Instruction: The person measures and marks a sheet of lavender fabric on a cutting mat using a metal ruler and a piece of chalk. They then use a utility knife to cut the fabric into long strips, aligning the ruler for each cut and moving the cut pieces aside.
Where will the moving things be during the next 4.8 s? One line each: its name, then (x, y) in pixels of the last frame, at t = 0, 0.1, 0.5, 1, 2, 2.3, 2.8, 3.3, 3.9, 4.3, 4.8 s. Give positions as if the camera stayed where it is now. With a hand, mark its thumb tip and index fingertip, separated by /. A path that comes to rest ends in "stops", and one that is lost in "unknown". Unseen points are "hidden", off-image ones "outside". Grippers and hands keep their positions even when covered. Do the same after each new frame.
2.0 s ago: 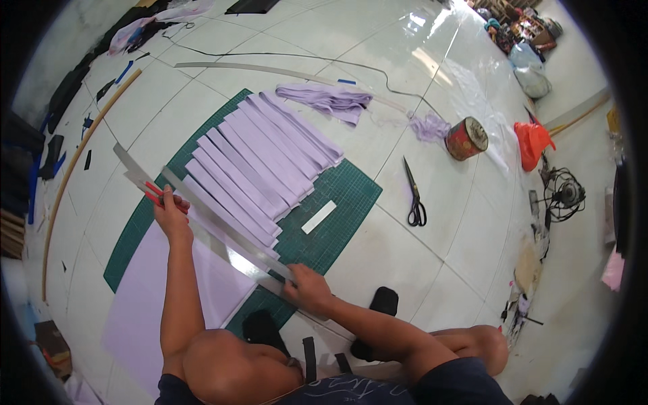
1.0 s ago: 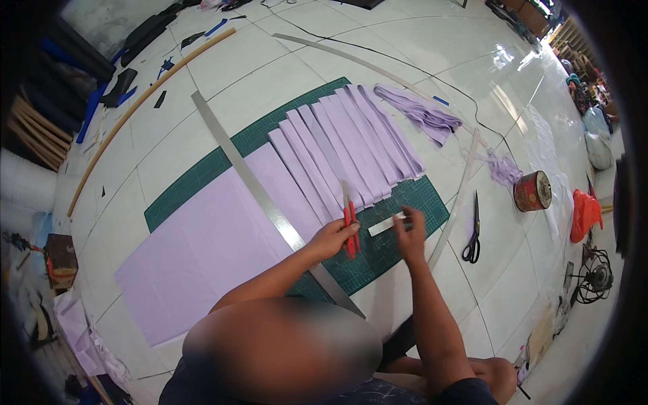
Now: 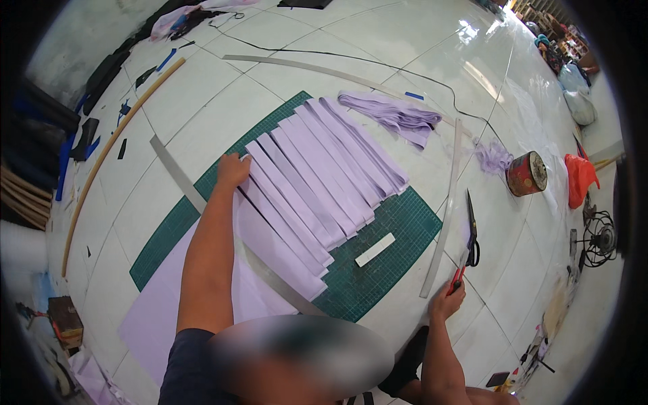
bundle of lavender fabric strips: (279, 221) (281, 220) (282, 225) (279, 223) (338, 170) (339, 167) (323, 177) hidden hidden hidden hidden
left hand: (248, 158)/(236, 154) (250, 159)/(238, 156) (252, 160)/(243, 158) (249, 158)/(242, 155) (325, 73)/(317, 71) (307, 102)/(299, 101) (272, 121)/(259, 113) unknown
right hand: (450, 282)/(462, 280) (455, 285)/(468, 283) (456, 284)/(468, 284) (456, 283)/(468, 282) (360, 262)/(351, 244) (368, 224)/(372, 216) (361, 281)/(377, 276) (575, 205)/(567, 196) (452, 325)/(451, 324) (460, 321)/(462, 319) (504, 125)/(502, 115)

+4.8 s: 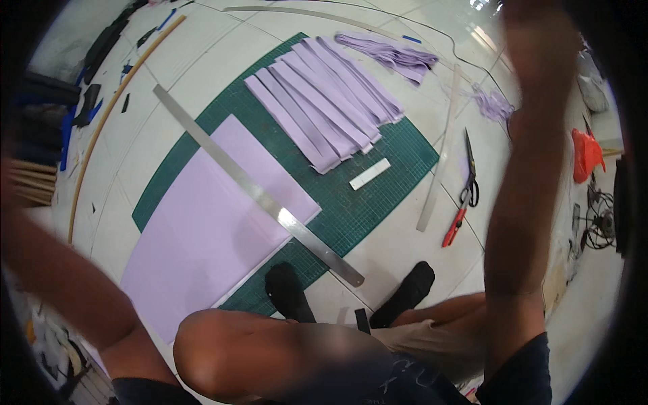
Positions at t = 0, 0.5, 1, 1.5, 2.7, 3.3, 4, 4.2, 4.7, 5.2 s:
wide steel ruler: (248, 185) (244, 170) (250, 157) (254, 149) (256, 157) (258, 151) (244, 136) (241, 136) (243, 135) (261, 159)
small flat white measuring stick: (370, 174) (370, 174) (370, 174) (370, 174) (370, 174) (381, 175) (252, 110) (250, 112) (250, 110) (317, 158)
left hand: (98, 67)/(128, 23) (249, 190)/(226, 169) (256, 178)/(233, 152) (260, 167)/(233, 131) (249, 155)/(232, 133) (248, 150)/(239, 138) (247, 153)/(238, 137) stops
right hand: (486, 31)/(487, 28) (336, 271)/(345, 249) (338, 262)/(349, 242) (336, 255)/(347, 236) (335, 258)/(344, 238) (395, 171)/(410, 166) (270, 99)/(278, 98) (269, 102)/(278, 100) (267, 103)/(277, 101) (348, 148)/(354, 146)

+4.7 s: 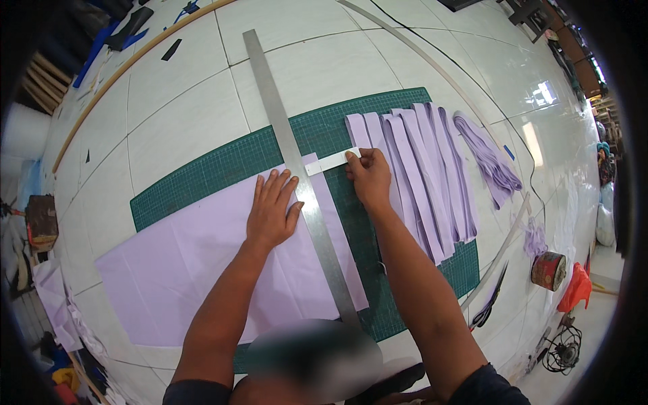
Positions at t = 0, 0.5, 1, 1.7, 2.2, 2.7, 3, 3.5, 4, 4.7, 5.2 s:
wide steel ruler: (300, 175) (311, 217) (313, 230) (312, 232) (309, 219) stops
red utility knife: (464, 339) (464, 339) (464, 339) (464, 339) (464, 339) (467, 330) (478, 312) (328, 210) (311, 183) (346, 271) (370, 332)
small flat white measuring stick: (332, 161) (402, 281) (382, 303) (382, 304) (405, 299) (416, 296) stops
left hand: (298, 205)/(295, 179) (300, 203)/(291, 173) (301, 230)/(287, 168) (301, 230)/(286, 166) (293, 230)/(280, 167) (306, 231)/(295, 183) (308, 252)/(288, 182) (314, 254)/(299, 185) unknown
right hand: (349, 154)/(356, 155) (420, 263)/(420, 257) (390, 287)/(392, 281) (390, 286)/(392, 280) (419, 285)/(422, 281) (460, 326)/(461, 333) (475, 300)/(478, 306) (331, 229)/(339, 221) (307, 194)/(320, 195) (352, 291)/(355, 282) (375, 349)/(380, 342)

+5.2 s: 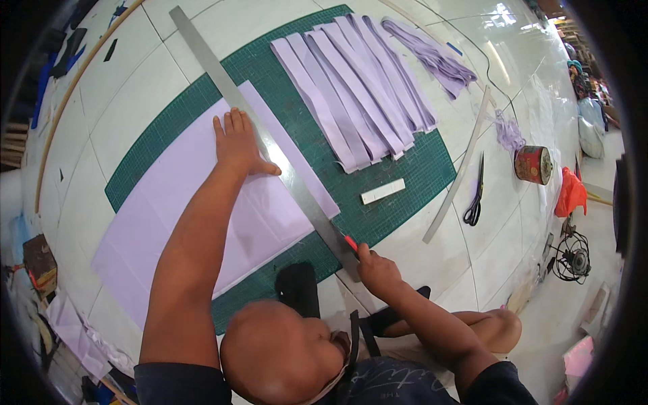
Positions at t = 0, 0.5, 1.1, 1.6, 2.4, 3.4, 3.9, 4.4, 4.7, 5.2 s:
red utility knife: (350, 243) (264, 114) (245, 96) (327, 217) (276, 124) (289, 162) (351, 241) (253, 108) (241, 103) (251, 110)
right hand: (363, 263)/(367, 255) (281, 141)/(288, 133) (249, 118)/(263, 115) (340, 239)/(344, 231) (290, 153)/(297, 144) (306, 186)/(310, 177) (363, 260)/(367, 252) (266, 135)/(277, 128) (250, 121)/(264, 121) (265, 135)/(274, 130)

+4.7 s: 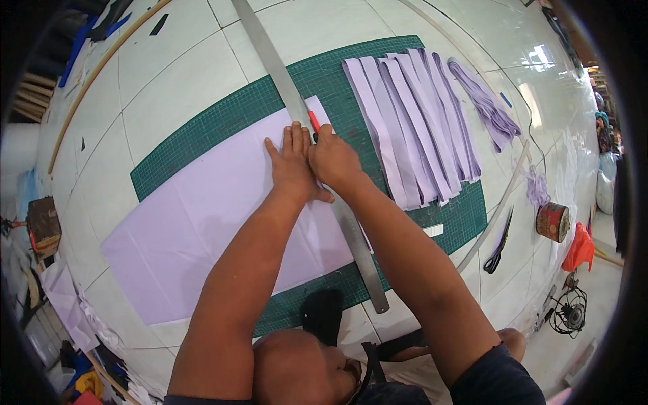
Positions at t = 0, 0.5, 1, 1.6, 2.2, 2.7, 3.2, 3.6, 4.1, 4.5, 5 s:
red utility knife: (314, 123) (320, 132) (384, 274) (325, 132) (313, 117) (364, 239) (394, 276) (398, 283) (384, 240) (317, 131) (311, 121)
single folded lavender fabric strip: (350, 177) (350, 177) (350, 177) (350, 177) (350, 177) (350, 177) (350, 177) (355, 185) (344, 128) stops
right hand: (310, 140)/(324, 141) (324, 157)/(332, 153) (386, 293)/(393, 286) (329, 160)/(338, 154) (313, 136)/(322, 136) (370, 261)/(376, 256) (393, 298)/(403, 291) (396, 300)/(404, 295) (382, 263)/(391, 254) (322, 158)/(330, 151) (316, 151)/(324, 139)

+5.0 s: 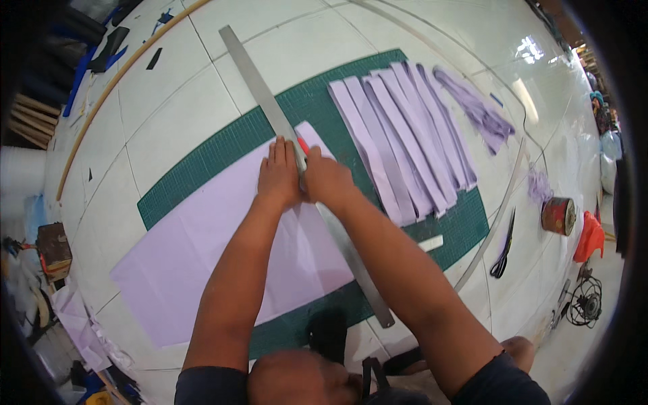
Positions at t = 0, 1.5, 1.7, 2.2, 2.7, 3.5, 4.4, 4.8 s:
wide steel ruler: (301, 166) (301, 166) (301, 166) (301, 166) (301, 166) (296, 171) (293, 172) (290, 177)
red utility knife: (304, 146) (308, 151) (307, 150) (345, 209) (412, 256) (377, 286) (358, 291) (358, 290)
single folded lavender fabric strip: (319, 145) (319, 145) (319, 145) (319, 145) (354, 198) (350, 163) stops
left hand: (306, 198)/(287, 140) (307, 197)/(287, 138) (305, 198)/(286, 139) (309, 199)/(286, 138) (309, 127)/(297, 119) (300, 115)/(283, 100) (284, 171)/(274, 148) (289, 182)/(271, 146)
right hand: (311, 174)/(317, 162) (312, 184)/(321, 169) (311, 183)/(319, 167) (356, 229)/(361, 223) (401, 275)/(408, 265) (368, 302)/(382, 295) (354, 309)/(366, 296) (353, 304)/(369, 294)

